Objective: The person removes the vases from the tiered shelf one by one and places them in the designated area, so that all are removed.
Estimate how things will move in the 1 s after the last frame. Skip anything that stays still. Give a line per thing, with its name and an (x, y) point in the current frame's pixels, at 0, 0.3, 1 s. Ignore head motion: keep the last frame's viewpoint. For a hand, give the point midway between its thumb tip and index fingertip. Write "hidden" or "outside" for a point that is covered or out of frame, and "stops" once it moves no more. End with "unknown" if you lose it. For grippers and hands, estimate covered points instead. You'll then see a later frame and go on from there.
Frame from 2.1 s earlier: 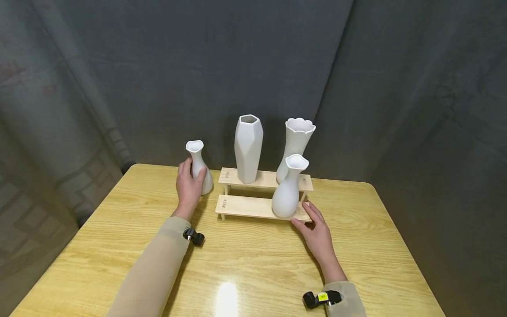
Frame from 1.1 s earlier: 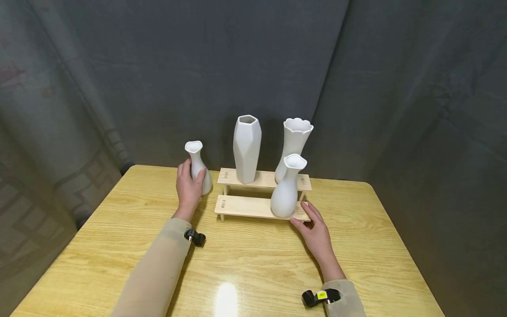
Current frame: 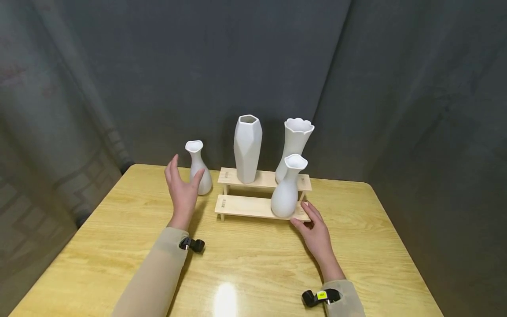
left hand: (190, 162) (187, 156) (211, 154)

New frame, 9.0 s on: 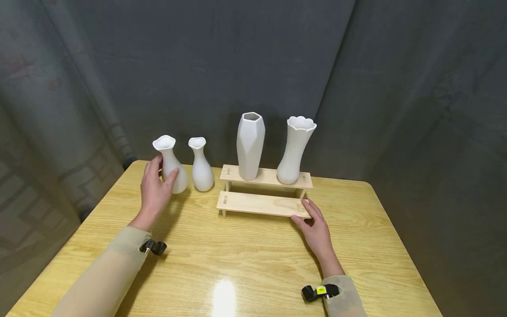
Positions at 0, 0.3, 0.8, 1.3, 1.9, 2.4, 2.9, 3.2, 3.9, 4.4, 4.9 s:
left hand: (169, 163) (169, 162) (172, 160) (173, 161) (174, 159) (174, 159) (177, 159) (177, 159) (169, 148) (187, 138) (215, 139)

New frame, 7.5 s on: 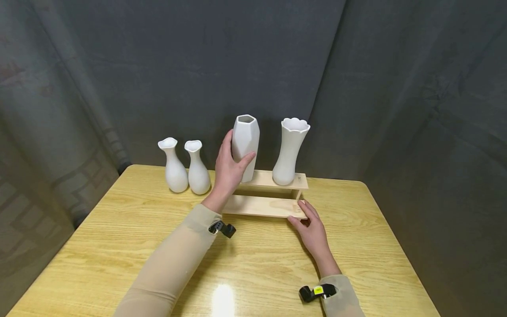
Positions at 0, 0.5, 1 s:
tall white faceted vase: (245, 149) (243, 149) (229, 150)
left hand: (245, 141) (243, 142) (230, 142)

